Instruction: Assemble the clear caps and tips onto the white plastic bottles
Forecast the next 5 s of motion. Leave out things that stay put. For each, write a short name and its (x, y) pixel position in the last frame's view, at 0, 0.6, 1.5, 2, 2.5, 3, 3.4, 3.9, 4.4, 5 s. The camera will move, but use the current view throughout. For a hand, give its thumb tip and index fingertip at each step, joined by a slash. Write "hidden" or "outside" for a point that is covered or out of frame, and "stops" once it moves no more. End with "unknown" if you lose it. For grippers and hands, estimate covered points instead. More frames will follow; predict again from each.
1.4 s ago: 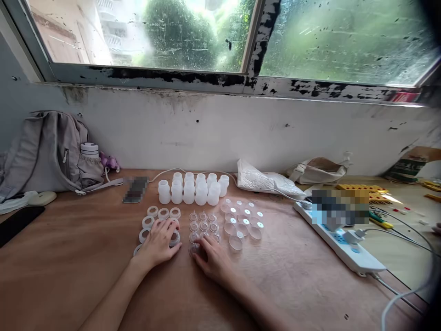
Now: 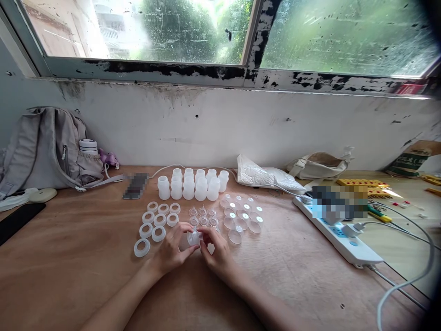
white plastic screw ring: (192, 238) (188, 242) (195, 241) (196, 242) (197, 239) (197, 240) (198, 246) stops
left hand: (195, 245)/(194, 232) (199, 253)/(194, 235) (194, 240)/(195, 236) (195, 242)/(195, 240) (194, 244)/(197, 235) (195, 243)/(197, 235) (197, 238)/(197, 241) stops
right hand: (203, 242)/(197, 232) (201, 238)/(203, 231) (200, 241)/(197, 234) (201, 242)/(199, 239) (201, 243)/(198, 236) (201, 243)/(199, 238) (200, 238)/(200, 243) stops

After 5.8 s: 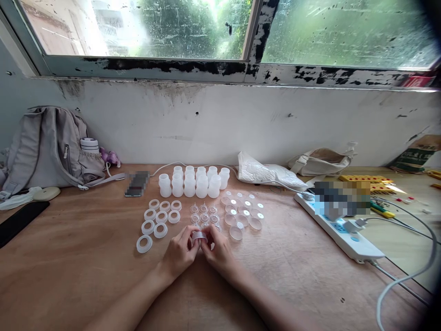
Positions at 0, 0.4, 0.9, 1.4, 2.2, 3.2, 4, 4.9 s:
white plastic screw ring: (198, 236) (195, 237) (193, 234) (199, 231) (208, 223) (206, 231) (209, 237) (213, 240)
clear silicone nipple tip: (198, 234) (198, 233) (200, 233) (204, 231) (215, 223) (212, 227) (215, 232) (217, 233)
white plastic bottle: (165, 186) (165, 186) (165, 186) (166, 186) (197, 229) (192, 250) (193, 254) (200, 267)
left hand: (197, 240)/(201, 233) (192, 236)/(196, 230) (201, 239)/(200, 229) (170, 184)/(161, 171) (196, 238)/(200, 221) (198, 234)/(203, 232) (202, 239)/(206, 236) (210, 249)/(219, 256)
right hand: (203, 238)/(203, 239) (205, 229)/(204, 223) (204, 230)/(203, 234) (207, 230)/(206, 231) (220, 221)/(218, 221) (217, 223)/(214, 222) (215, 222)/(218, 231) (209, 241)/(199, 233)

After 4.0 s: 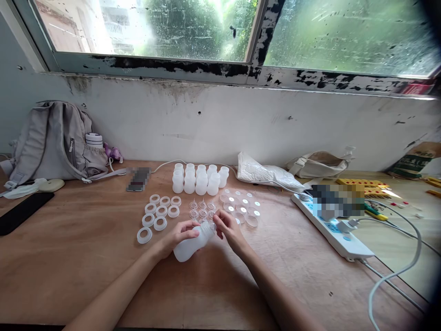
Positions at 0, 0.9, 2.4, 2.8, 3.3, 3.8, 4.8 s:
white plastic screw ring: (207, 230) (209, 231) (197, 217) (198, 218) (196, 215) (195, 214) hidden
clear silicone nipple tip: (212, 225) (214, 225) (204, 214) (205, 214) (202, 208) (197, 206) hidden
white plastic bottle: (191, 244) (197, 255) (189, 223) (190, 224) (190, 224) (191, 230) (193, 233)
clear dome cap: hidden hidden (231, 226) (223, 213) (203, 206) (197, 203) (198, 215)
left hand: (200, 231)/(204, 229) (207, 239)/(215, 247) (188, 228)/(189, 216) (190, 228)/(190, 215) (198, 230)/(191, 216) (203, 232)/(199, 222) (203, 242)/(202, 228)
right hand: (213, 216)/(215, 225) (206, 232)/(197, 225) (230, 222)/(229, 219) (224, 214)/(224, 205) (203, 209)/(202, 202) (200, 199)/(196, 197) (192, 209)/(199, 223)

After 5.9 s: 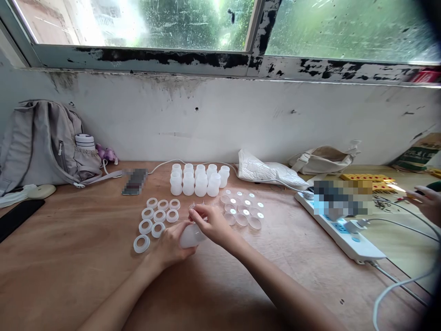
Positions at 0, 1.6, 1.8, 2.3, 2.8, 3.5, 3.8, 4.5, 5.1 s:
white plastic bottle: (191, 236) hidden (164, 184) stops
clear dome cap: (197, 219) hidden (162, 169) stops
white plastic screw ring: (172, 215) (172, 215) (172, 215) (172, 215) (175, 219) (197, 241) (195, 241) (201, 239) (204, 246)
clear silicone nipple tip: (214, 229) (214, 229) (214, 229) (214, 229) (216, 226) (207, 237) (202, 237) (203, 239) (204, 244)
right hand: (190, 210)/(191, 222) (213, 236)/(204, 225) (219, 228)/(213, 219) (217, 230)/(216, 226) (218, 230)/(214, 223) (212, 240)/(206, 233) (209, 241)/(207, 233) (207, 239)/(206, 231) (204, 240)/(203, 242)

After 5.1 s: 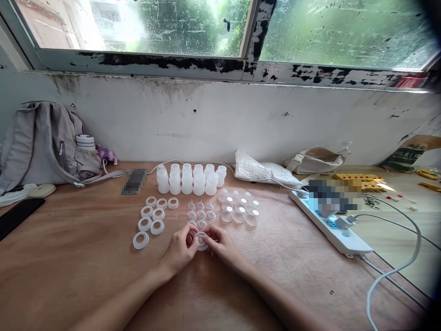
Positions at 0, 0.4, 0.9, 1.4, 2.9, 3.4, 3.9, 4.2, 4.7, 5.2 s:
white plastic screw ring: (201, 242) (202, 244) (201, 235) stops
clear silicone nipple tip: (201, 239) (202, 241) (201, 233) stops
right hand: (201, 235)/(200, 238) (202, 238)/(202, 241) (203, 235)/(202, 229) stops

